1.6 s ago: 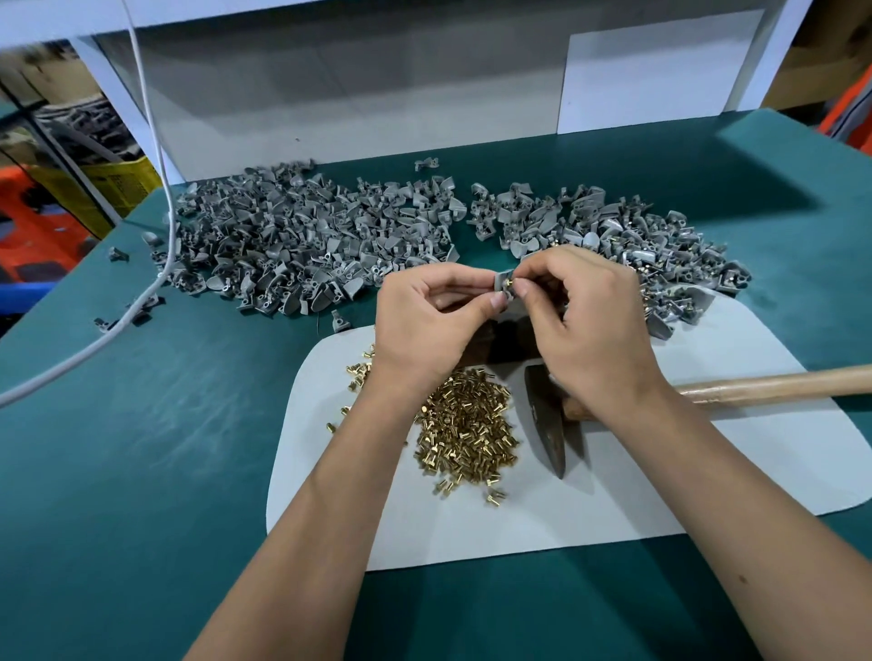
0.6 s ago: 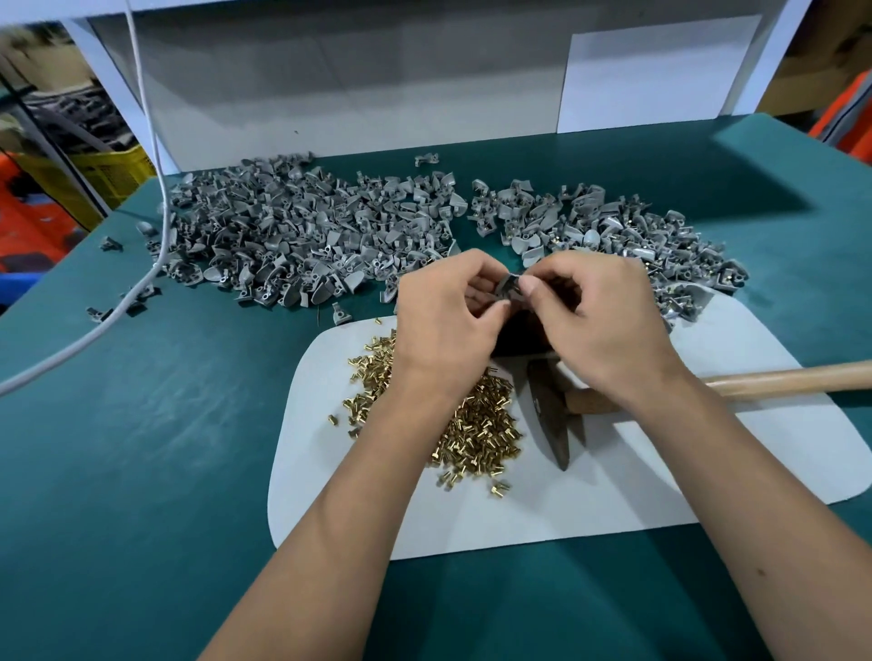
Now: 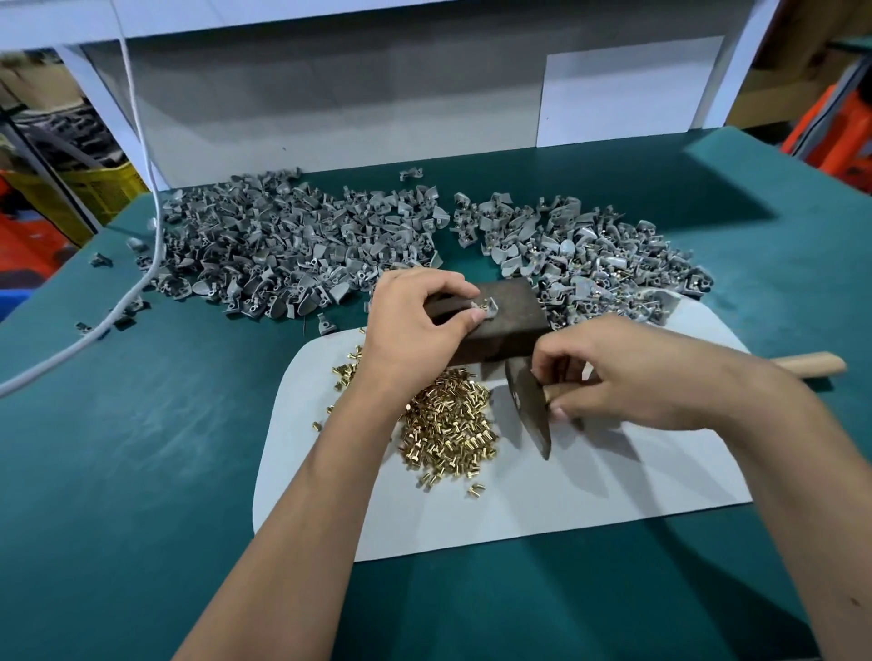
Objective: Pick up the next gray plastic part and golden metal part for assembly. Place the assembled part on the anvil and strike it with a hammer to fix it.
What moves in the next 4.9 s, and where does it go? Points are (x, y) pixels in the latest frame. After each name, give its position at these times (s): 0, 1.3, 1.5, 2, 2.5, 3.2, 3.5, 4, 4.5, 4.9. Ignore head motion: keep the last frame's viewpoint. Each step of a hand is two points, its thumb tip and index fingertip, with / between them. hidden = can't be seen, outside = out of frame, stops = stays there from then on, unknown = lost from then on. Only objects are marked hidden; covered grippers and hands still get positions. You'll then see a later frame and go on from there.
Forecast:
hammer with wooden handle: (529, 401) (522, 207) (508, 254) (518, 196) (505, 255) (534, 371) (525, 394) stops
left hand: (479, 309)/(476, 297) (472, 318)/(475, 311) (470, 318)/(473, 311) (470, 316)/(471, 307) (470, 316)/(475, 308) (469, 310)/(477, 307) (471, 308)/(477, 308) (472, 297)/(481, 298) (384, 264)/(387, 285) (310, 331)/(304, 328)
right hand: (546, 411)/(547, 395) (517, 235)/(523, 248) (516, 263)/(524, 277) (520, 211)/(523, 230) (512, 268)/(531, 289) (559, 386)/(559, 371) (542, 410)/(545, 387) (479, 303)/(484, 296) (567, 255)/(588, 254) (374, 409)/(374, 391)

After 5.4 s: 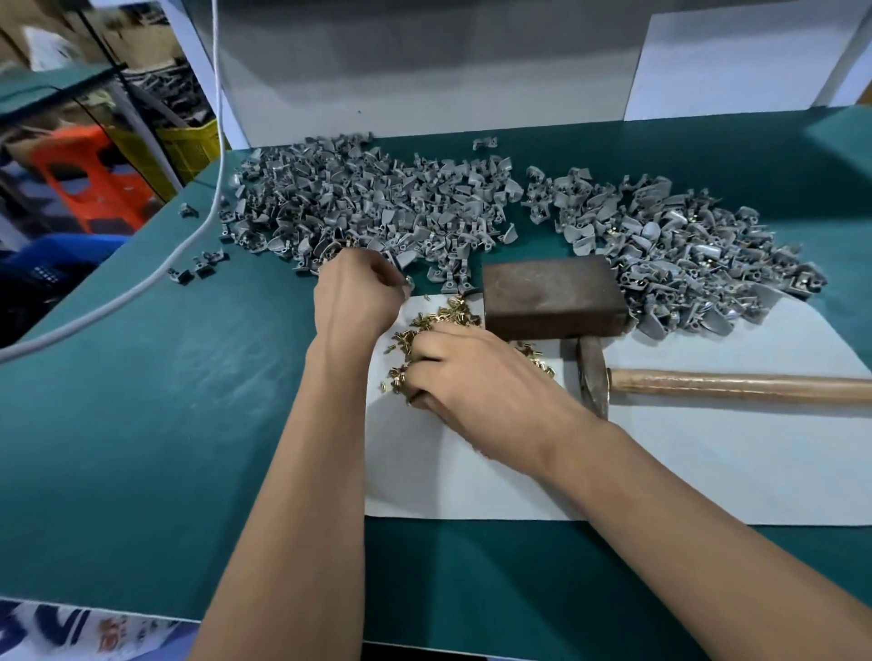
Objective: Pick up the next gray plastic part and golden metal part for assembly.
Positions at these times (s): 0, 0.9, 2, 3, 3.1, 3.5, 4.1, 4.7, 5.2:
small gray plastic part: hidden (413, 275) (502, 255) (555, 271) (554, 275) (552, 270) (562, 260) stops
left hand: (402, 286)/(403, 284) (400, 288)/(413, 265) (495, 250)/(500, 246) (544, 287)/(548, 260) (544, 292)/(546, 264) (543, 286)/(543, 264) (544, 283)/(543, 250) (570, 285)/(563, 251) (566, 292)/(560, 254)
right hand: (413, 384)/(409, 387) (452, 353)/(455, 347) (610, 258)/(605, 240) (568, 273)/(596, 241) (567, 277)/(595, 246) (568, 271)/(579, 263) (585, 257)/(578, 252) (587, 254)/(581, 256) (584, 259)/(574, 258)

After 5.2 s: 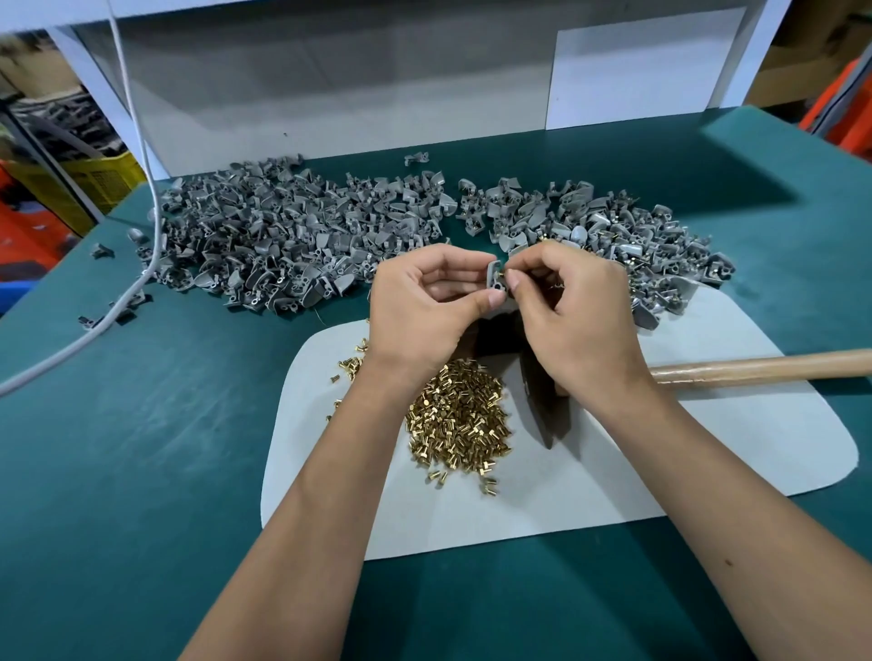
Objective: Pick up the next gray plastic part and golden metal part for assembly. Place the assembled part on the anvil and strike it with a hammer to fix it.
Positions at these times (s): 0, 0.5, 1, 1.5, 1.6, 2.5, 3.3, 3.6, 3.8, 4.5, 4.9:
hammer with wooden handle: (540, 390) (540, 390) (540, 390) (540, 390) (540, 390) (536, 272) (532, 251) (521, 249) (546, 186) (506, 247) (537, 321)
small gray plastic part: (495, 275) (501, 284) (504, 281) (497, 276) (493, 273) (497, 302) (503, 304) (500, 305) (501, 301) (502, 304) (497, 296)
left hand: (501, 304)/(491, 267) (509, 307)/(505, 275) (513, 307)/(507, 270) (507, 298)/(492, 256) (497, 290)/(491, 262) (487, 307)/(488, 300) stops
right hand: (515, 270)/(505, 270) (513, 277)/(505, 280) (521, 267)/(505, 281) (530, 260)/(507, 281) (530, 256)/(513, 277) (550, 282)/(569, 308) (540, 263)/(559, 286) (529, 263)/(545, 279) (544, 219)/(549, 231) (527, 243)/(536, 249) (553, 340)/(564, 336)

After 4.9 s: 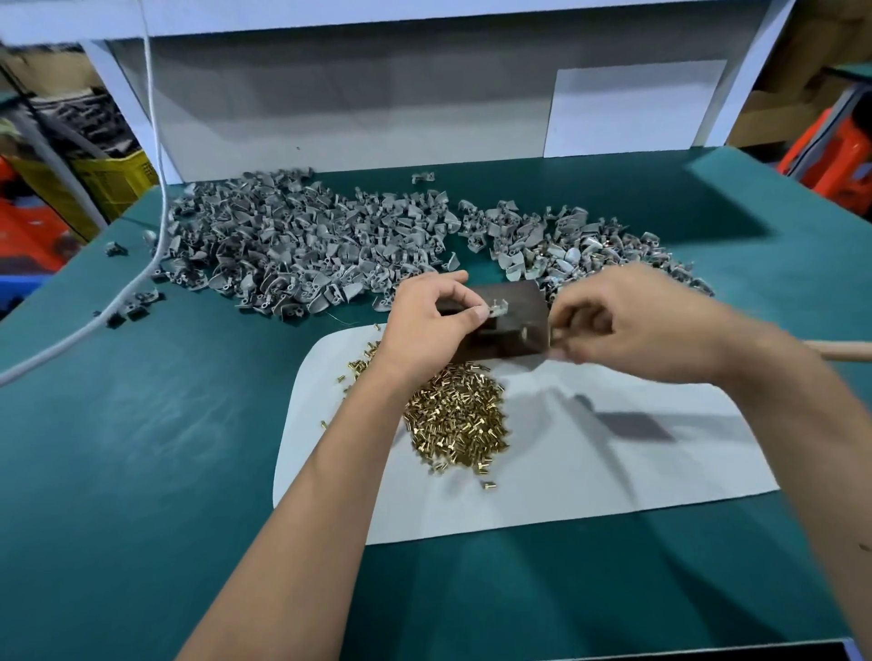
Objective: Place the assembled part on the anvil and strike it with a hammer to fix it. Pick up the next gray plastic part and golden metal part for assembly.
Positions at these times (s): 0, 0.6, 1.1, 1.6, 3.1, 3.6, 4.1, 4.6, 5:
hammer with wooden handle: (534, 331) (530, 410) stops
small gray plastic part: hidden hidden hidden hidden hidden (303, 290) (303, 287) (379, 257) (471, 280)
left hand: (482, 314)/(488, 313) (484, 317)/(491, 317) (470, 286)/(473, 299) (317, 294)/(321, 296) (352, 287)/(355, 287) (300, 282)/(298, 282) (300, 284)/(296, 278) (391, 275)/(379, 252) (481, 301)/(467, 270)
right hand: (548, 349)/(558, 346) (504, 329)/(502, 301) (514, 288)/(546, 299) (554, 284)/(576, 292) (416, 284)/(399, 287) (332, 367)/(321, 358) (371, 404)/(362, 416) (432, 335)/(422, 334) (511, 285)/(510, 273)

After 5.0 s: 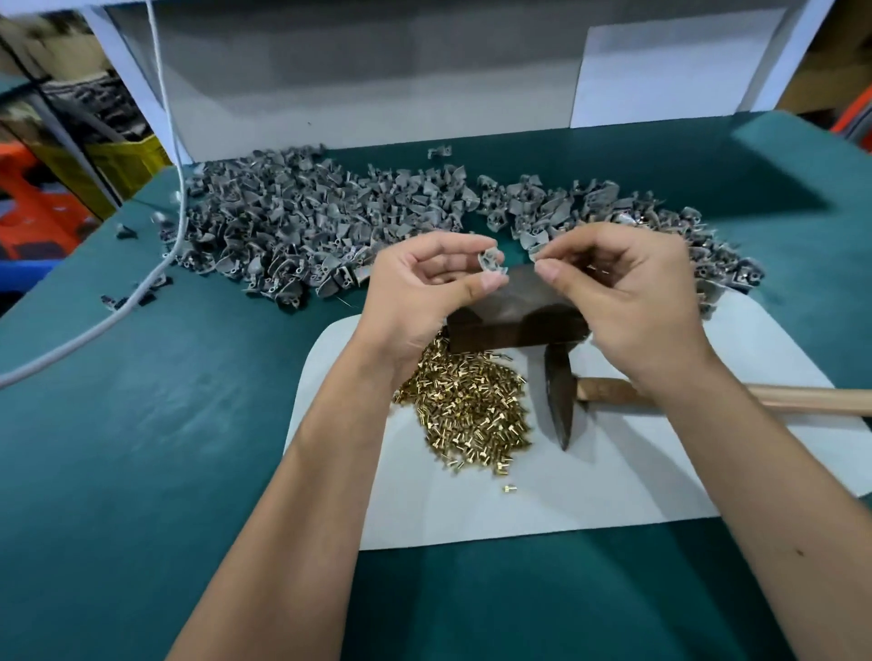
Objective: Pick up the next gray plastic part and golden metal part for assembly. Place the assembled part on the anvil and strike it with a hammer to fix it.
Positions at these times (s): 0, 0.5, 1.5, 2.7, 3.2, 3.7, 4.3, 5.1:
hammer with wooden handle: (560, 391) (560, 391) (560, 391) (560, 391) (560, 391) (560, 391) (552, 307) (549, 188)
small gray plastic part: (492, 260) (510, 275) (510, 273) (517, 273) (520, 277) (511, 293) stops
left hand: (503, 285)/(488, 250) (505, 303)/(503, 262) (505, 302)/(503, 261) (518, 293)/(516, 274) (531, 306)/(523, 279) (502, 292)/(508, 283) (495, 300)/(500, 291) (494, 301)/(496, 292)
right hand: (537, 266)/(537, 252) (525, 274)/(527, 249) (528, 280)/(529, 261) (542, 273)/(537, 274) (538, 275)/(531, 272) (577, 337)/(604, 346) (583, 315)/(588, 330) (545, 216)/(561, 249)

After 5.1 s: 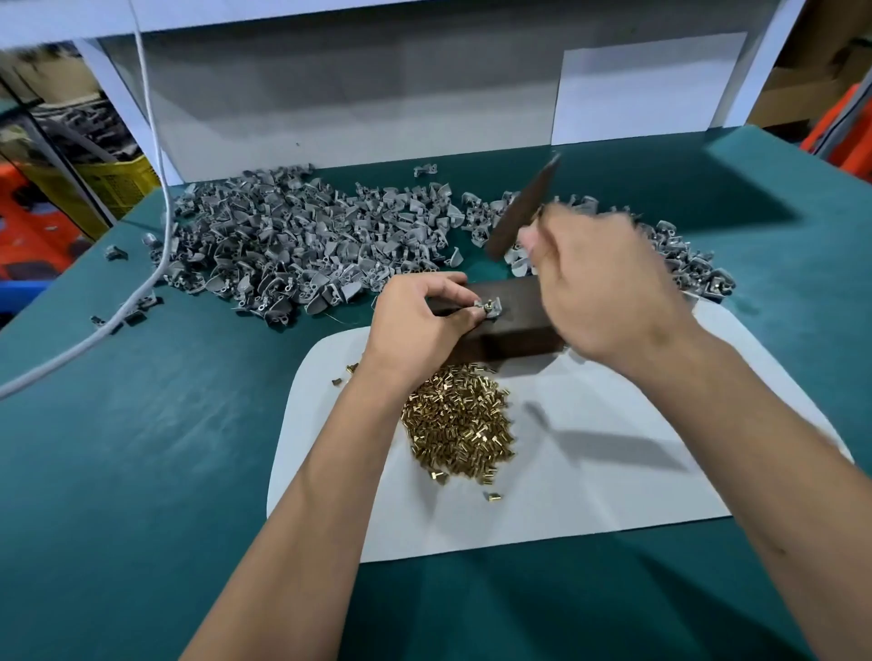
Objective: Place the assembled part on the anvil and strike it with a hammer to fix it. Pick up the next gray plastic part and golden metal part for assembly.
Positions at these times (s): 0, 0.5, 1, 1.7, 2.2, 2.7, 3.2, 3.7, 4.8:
hammer with wooden handle: (522, 209) (508, 248) (505, 258) (516, 261) (533, 288) (547, 395) stops
small gray plastic part: (490, 308) (490, 309) (491, 311) (490, 309) (490, 308) (489, 307) (519, 292) hidden hidden
left hand: (477, 315)/(478, 306) (481, 315)/(480, 308) (479, 315)/(478, 308) (478, 317)/(479, 308) (479, 315)/(481, 308) (475, 308)/(483, 310) (464, 274)/(464, 294) (384, 261)/(384, 301) (491, 306)/(489, 292)
right hand: (520, 234)/(536, 265) (521, 248)/(552, 278) (511, 268)/(529, 293) (530, 273)/(545, 295) (539, 303)/(579, 320) (547, 370)/(574, 364) (499, 299)/(527, 304) (558, 276)/(594, 300) (492, 320)/(516, 301)

